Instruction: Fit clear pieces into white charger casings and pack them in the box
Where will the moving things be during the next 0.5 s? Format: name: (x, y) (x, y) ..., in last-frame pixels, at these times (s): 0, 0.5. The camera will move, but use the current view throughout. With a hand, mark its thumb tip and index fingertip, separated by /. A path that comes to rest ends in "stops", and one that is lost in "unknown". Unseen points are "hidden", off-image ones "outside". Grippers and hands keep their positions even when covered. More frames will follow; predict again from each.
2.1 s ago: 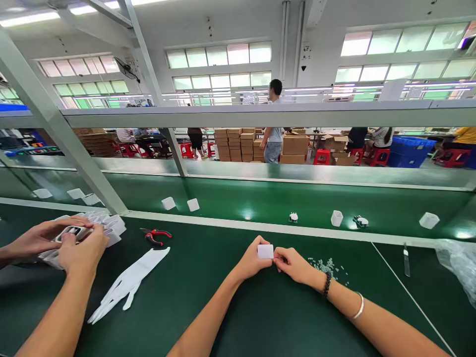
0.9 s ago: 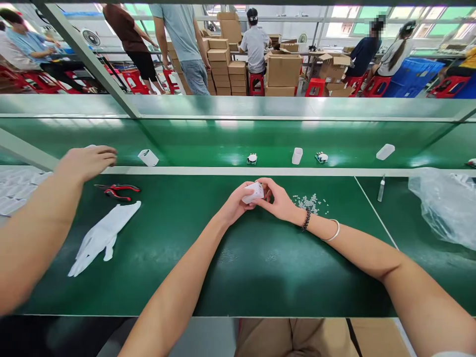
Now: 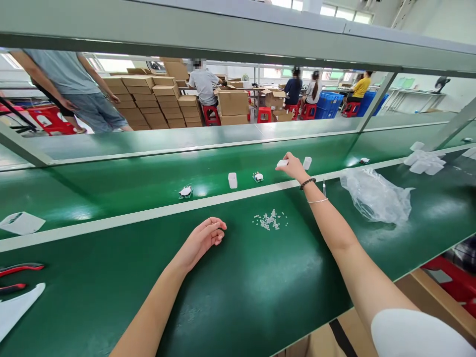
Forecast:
white charger casing: (283, 164) (255, 171)
right hand: (277, 170)/(282, 161) (266, 179)/(263, 167)

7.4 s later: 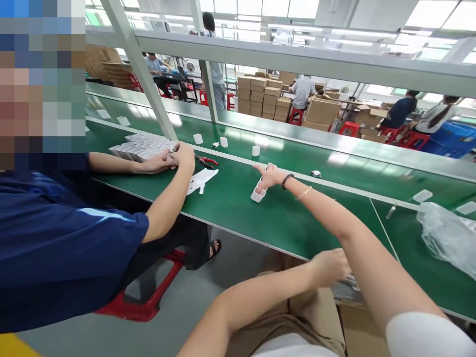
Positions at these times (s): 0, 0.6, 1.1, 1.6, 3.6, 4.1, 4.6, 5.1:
row of white charger casings: (260, 188) (251, 181) stops
row of white charger casings: hidden hidden hidden hidden hidden hidden (338, 203) (261, 188)
left hand: (343, 276)/(358, 271) (290, 253)/(313, 237) (437, 295)/outside (455, 303)/outside (473, 307)/outside outside (368, 281)/(390, 284) (349, 248)/(354, 245)
right hand: (257, 196)/(254, 167) (355, 215)/(340, 189) outside unknown

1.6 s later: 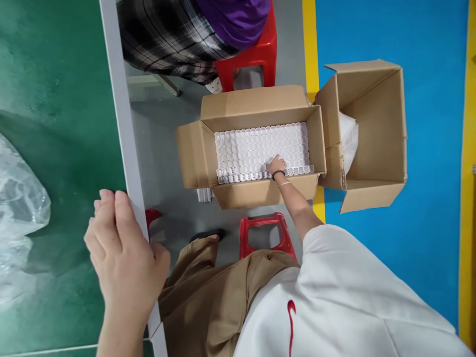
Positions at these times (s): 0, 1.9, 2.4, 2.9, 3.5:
left hand: (159, 239)/(120, 192) (149, 235)/(122, 195) (165, 225)/(144, 187) outside outside

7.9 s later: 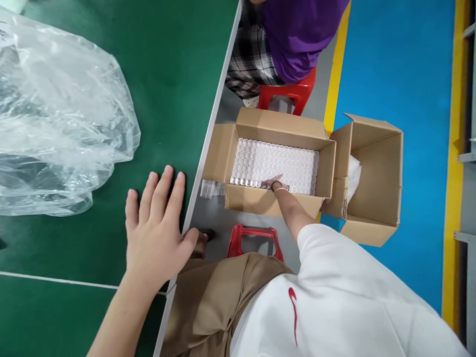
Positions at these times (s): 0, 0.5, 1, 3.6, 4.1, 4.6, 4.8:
row of white charger casings: (266, 184) (174, 271) hidden hidden outside stops
row of white charger casings: hidden hidden hidden (247, 151) hidden outside outside
left hand: (192, 226)/(186, 175) (193, 225)/(187, 175) (194, 299)/(185, 263) (204, 187)/(186, 145) (190, 335)/(191, 303) outside/(180, 342) outside/(161, 356)

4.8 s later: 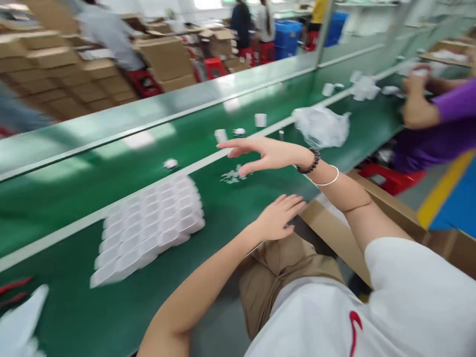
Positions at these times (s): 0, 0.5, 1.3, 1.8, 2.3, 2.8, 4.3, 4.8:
white charger casing: hidden hidden hidden hidden hidden (188, 221) (237, 204) (234, 183)
left hand: (293, 228)/(306, 205) (326, 183)/(341, 167) (356, 166)/(355, 149) (357, 166)/(346, 147) (323, 208)/(334, 182) (233, 234)/(238, 223) (242, 210)/(243, 208) (240, 180)/(236, 175)
right hand: (244, 175)/(218, 148) (351, 210)/(353, 212) (394, 216)/(391, 215) unknown

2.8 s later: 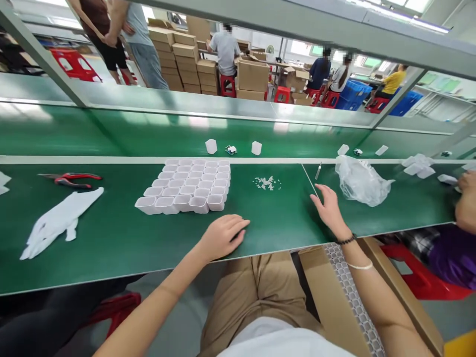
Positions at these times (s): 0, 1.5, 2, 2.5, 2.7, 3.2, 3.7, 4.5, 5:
white charger casing: (216, 201) (258, 209) (261, 190) (244, 181) (240, 179) (241, 178) (240, 174) (244, 176) (244, 180)
left hand: (242, 232)/(251, 225) (259, 216)/(259, 215) (267, 191)/(265, 185) (250, 182)/(244, 175) (245, 180)/(240, 173) (246, 177)/(239, 171) (244, 181)/(239, 167) (245, 183)/(245, 175) (244, 182)/(248, 175)
right hand: (314, 198)/(315, 188) (262, 182)/(260, 174) unknown

